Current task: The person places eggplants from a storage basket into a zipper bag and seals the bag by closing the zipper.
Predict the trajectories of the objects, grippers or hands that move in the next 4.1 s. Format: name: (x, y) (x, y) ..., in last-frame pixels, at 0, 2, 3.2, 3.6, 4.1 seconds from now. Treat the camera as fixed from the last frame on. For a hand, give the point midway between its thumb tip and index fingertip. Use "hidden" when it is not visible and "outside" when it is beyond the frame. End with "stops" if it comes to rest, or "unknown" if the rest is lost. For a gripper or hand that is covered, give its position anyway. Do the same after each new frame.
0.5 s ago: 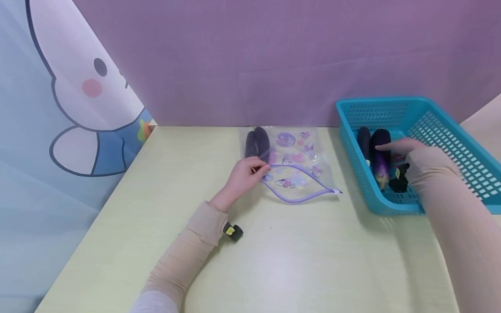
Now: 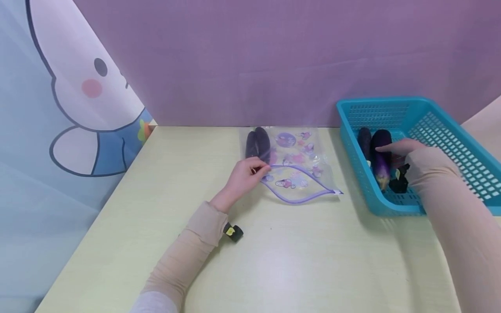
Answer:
large purple eggplant: (381, 157) hidden (385, 142) (386, 138) hidden

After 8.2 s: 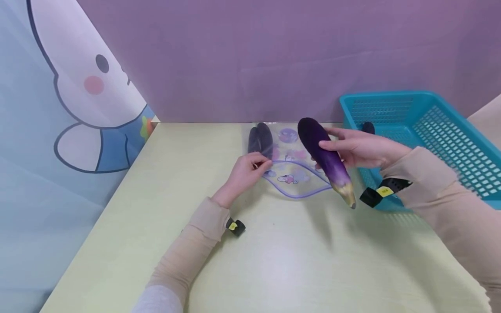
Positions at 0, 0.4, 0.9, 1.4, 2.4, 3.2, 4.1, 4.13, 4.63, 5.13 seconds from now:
large purple eggplant: hidden (321, 173) (322, 188) (322, 196) (300, 197) (289, 177) (287, 164) (287, 163) (285, 154) (286, 152)

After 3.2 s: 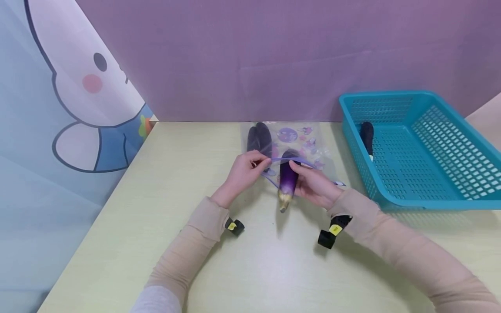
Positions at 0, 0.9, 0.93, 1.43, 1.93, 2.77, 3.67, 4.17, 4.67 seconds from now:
large purple eggplant: (288, 177) (287, 164) (287, 163) (285, 153) (286, 151) (282, 147) (279, 145) stops
right hand: (286, 163) (287, 153) (286, 153) (286, 145) (282, 145) (280, 148) stops

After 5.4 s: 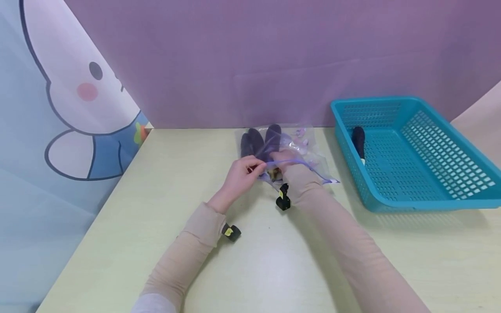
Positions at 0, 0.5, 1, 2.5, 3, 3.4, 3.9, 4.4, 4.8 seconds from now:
right hand: (271, 158) (270, 166) (272, 173) (281, 188) (283, 186) (286, 183) (291, 176) (300, 167) unknown

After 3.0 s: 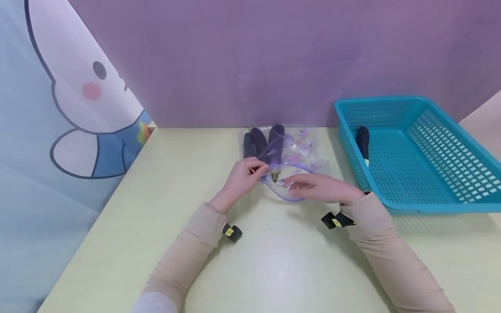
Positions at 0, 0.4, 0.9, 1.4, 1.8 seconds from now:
right hand: (285, 186) (288, 184) (293, 177) (302, 167) unknown

